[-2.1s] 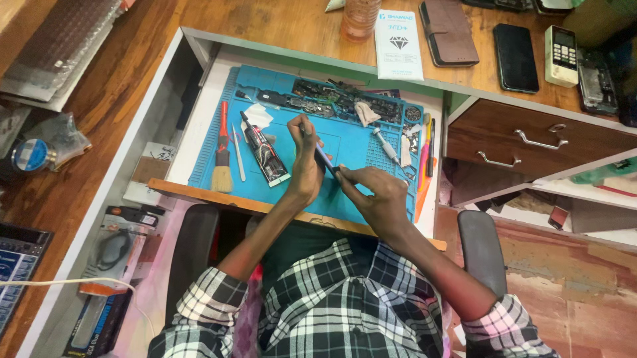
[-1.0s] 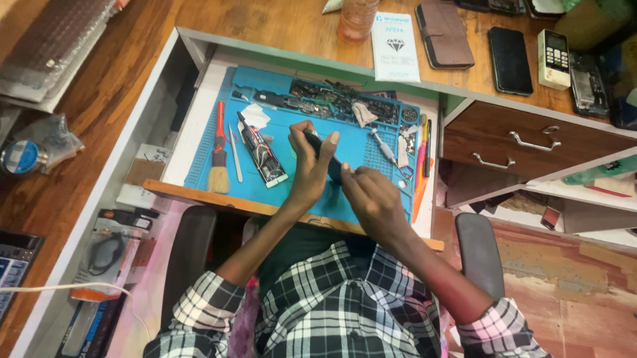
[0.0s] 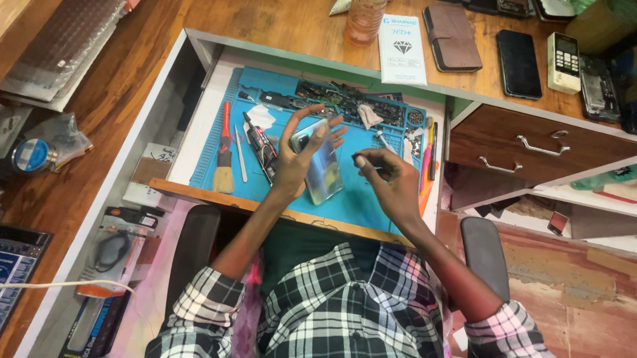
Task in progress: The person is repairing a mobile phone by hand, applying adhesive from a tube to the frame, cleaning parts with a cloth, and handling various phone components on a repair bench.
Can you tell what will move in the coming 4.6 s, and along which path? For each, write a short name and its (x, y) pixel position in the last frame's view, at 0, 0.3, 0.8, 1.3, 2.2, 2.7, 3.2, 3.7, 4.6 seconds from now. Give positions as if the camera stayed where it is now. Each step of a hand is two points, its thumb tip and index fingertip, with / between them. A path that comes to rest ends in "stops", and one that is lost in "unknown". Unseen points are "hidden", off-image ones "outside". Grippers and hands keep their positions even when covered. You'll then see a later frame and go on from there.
smartphone with shiny iridescent back: (320, 163) (323, 169) (324, 171) (330, 175) (330, 177) (332, 178) (329, 178) (329, 182) (326, 183)
small metal razor blade: (355, 162) (346, 160) (344, 161) (349, 164) (348, 166) (344, 164) (339, 169) hidden hidden
left hand: (321, 132)/(320, 111) (324, 135)/(331, 120) (320, 135)/(330, 123) (332, 147)/(344, 138) (342, 151)/(335, 129) (342, 147)/(339, 140) (335, 172)/(330, 150) (337, 175)/(334, 158) (326, 179)/(330, 162)
right hand: (360, 162)/(359, 156) (353, 166)/(349, 157) (350, 168)/(350, 159) (353, 170)/(355, 161) (352, 174)/(352, 165) (347, 173)/(349, 160) (344, 177)/(345, 166) (341, 183)/(341, 172) (335, 183)/(336, 172)

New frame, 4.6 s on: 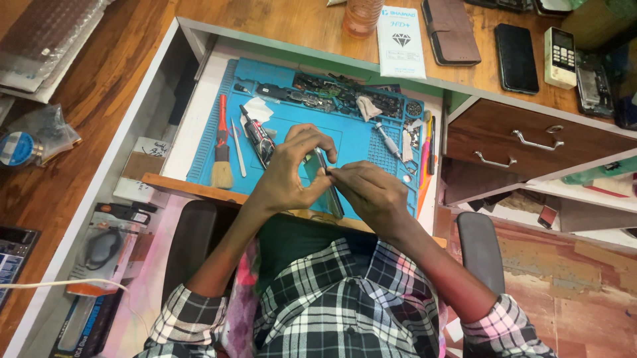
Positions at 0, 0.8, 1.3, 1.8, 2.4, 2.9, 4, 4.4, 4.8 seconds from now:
smartphone with shiny iridescent back: (323, 180) (323, 179) (324, 175) (313, 165) (322, 157) (321, 156) (317, 157) (310, 161) (310, 147)
thin orange plastic sheet: (423, 193) (423, 193) (423, 193) (423, 193) (423, 193) (423, 193) (424, 184) (428, 175) (416, 180)
left hand: (324, 176)/(328, 159) (329, 167)/(328, 159) (332, 162)/(329, 144) (321, 149)/(310, 137) (325, 145)/(322, 135) (323, 145)/(321, 136) (319, 150)/(317, 141) (313, 155)/(303, 143) (313, 139)/(309, 130)
right hand: (333, 180)/(335, 168) (339, 177)/(337, 163) (341, 173)/(340, 159) (374, 157)/(368, 148) (416, 189)/(433, 179) (425, 159)/(432, 152) (411, 207)/(429, 174) (425, 194)/(436, 156) (418, 185)/(421, 168)

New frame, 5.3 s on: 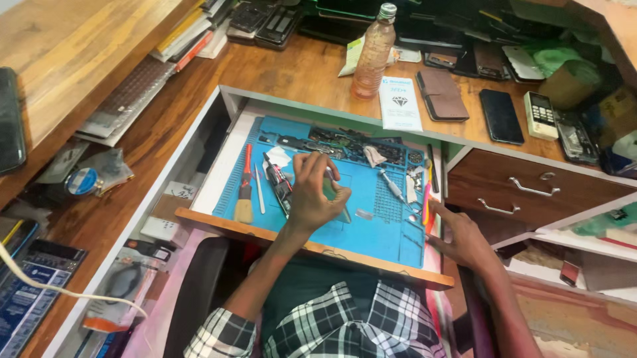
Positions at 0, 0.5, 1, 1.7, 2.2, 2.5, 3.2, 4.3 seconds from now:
thin orange plastic sheet: (430, 217) (427, 216) (436, 225) (459, 213) (455, 206) (436, 192) (402, 208) (377, 222)
right hand: (430, 240)/(434, 203) (427, 233)/(427, 203) (439, 225)/(450, 199) (461, 208)/(462, 202) (464, 203)/(457, 197) (437, 204)/(432, 201) (413, 218)/(416, 189) (375, 230)/(389, 195)

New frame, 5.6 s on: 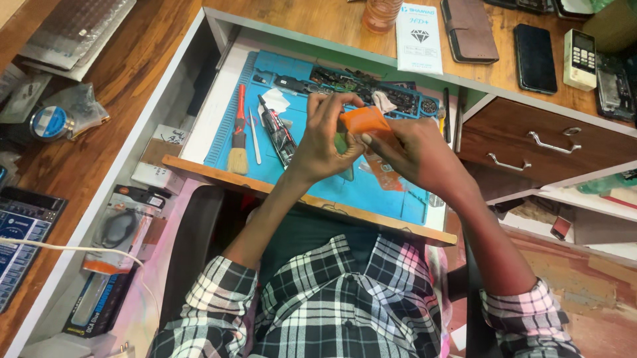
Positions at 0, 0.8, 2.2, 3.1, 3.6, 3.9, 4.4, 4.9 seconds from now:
smartphone with shiny iridescent back: (343, 145) (341, 144) (344, 144) (350, 146) (355, 147) stops
thin orange plastic sheet: (375, 145) (377, 159) (386, 158) (386, 167) (392, 176) stops
left hand: (364, 139)/(358, 105) (359, 140)/(353, 100) (366, 142)/(358, 106) (371, 148)/(366, 110) (378, 160)/(372, 116) (372, 149)/(374, 118) stops
right hand: (366, 141)/(376, 140) (368, 145)/(367, 137) (364, 142)/(365, 129) (363, 140)/(364, 127) (366, 145)/(371, 136) (366, 149)/(369, 140) (368, 143)/(370, 134) (368, 137)/(368, 134)

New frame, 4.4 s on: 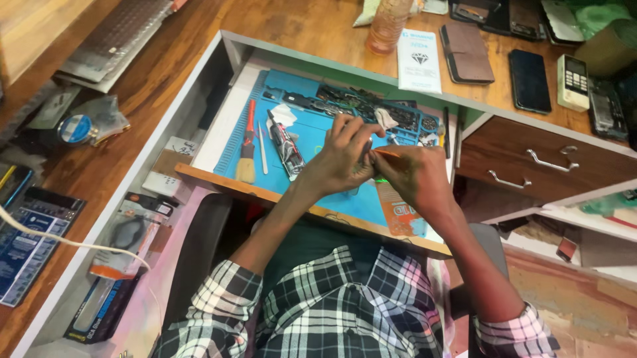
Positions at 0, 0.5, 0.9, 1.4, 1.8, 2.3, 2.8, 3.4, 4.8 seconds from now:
smartphone with shiny iridescent back: (363, 159) (363, 161) (364, 160) (362, 161) (363, 160) (347, 160) (342, 159) (340, 159) (332, 163)
thin orange plastic sheet: (396, 194) (397, 192) (399, 191) (396, 195) (395, 191) (395, 186) (376, 194) (368, 194) (362, 196)
left hand: (372, 159)/(379, 133) (374, 162)/(378, 134) (373, 166)/(378, 133) (371, 170)/(377, 131) (372, 169)/(377, 135) (352, 161)/(359, 130) (339, 153)/(345, 133) (347, 158)/(344, 131) (337, 169)/(345, 136)
right hand: (373, 159)/(374, 151) (373, 154)/(373, 150) (376, 154)/(380, 148) (374, 161)/(372, 157) (374, 154)/(376, 148) (377, 159)/(375, 153) (357, 166)/(354, 157) (355, 163)/(352, 154) (349, 166)/(346, 157)

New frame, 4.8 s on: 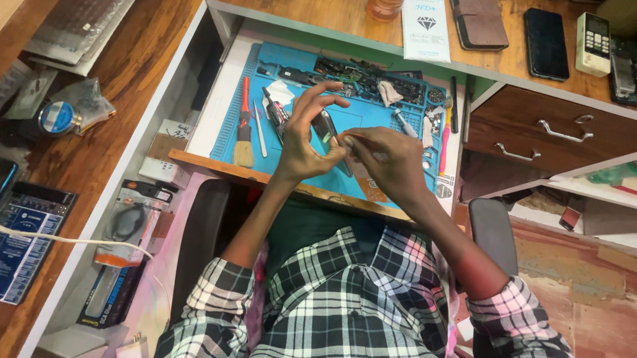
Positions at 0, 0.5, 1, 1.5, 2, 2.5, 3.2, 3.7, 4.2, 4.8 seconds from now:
smartphone with shiny iridescent back: (330, 139) (335, 141) (338, 144) (348, 142) (352, 143) (356, 144) stops
thin orange plastic sheet: (364, 174) (373, 179) (376, 184) (385, 186) (385, 186) (390, 186) (388, 182) (389, 184) (384, 175) (387, 191)
left hand: (336, 145)/(344, 108) (347, 146)/(346, 111) (355, 148)/(349, 113) (371, 150)/(360, 116) (371, 145)/(362, 119) (373, 146)/(366, 119) (371, 147)/(367, 117) (371, 145)/(369, 118) (372, 150)/(367, 119) (374, 154)/(366, 125)
right hand: (349, 142)/(346, 132) (351, 148)/(349, 135) (352, 150)/(353, 138) (359, 149)/(360, 138) (366, 147)/(369, 134) (368, 148)/(372, 135) (367, 151)/(369, 137) (368, 152)/(370, 138) (370, 153)/(371, 137) (369, 154)/(371, 142)

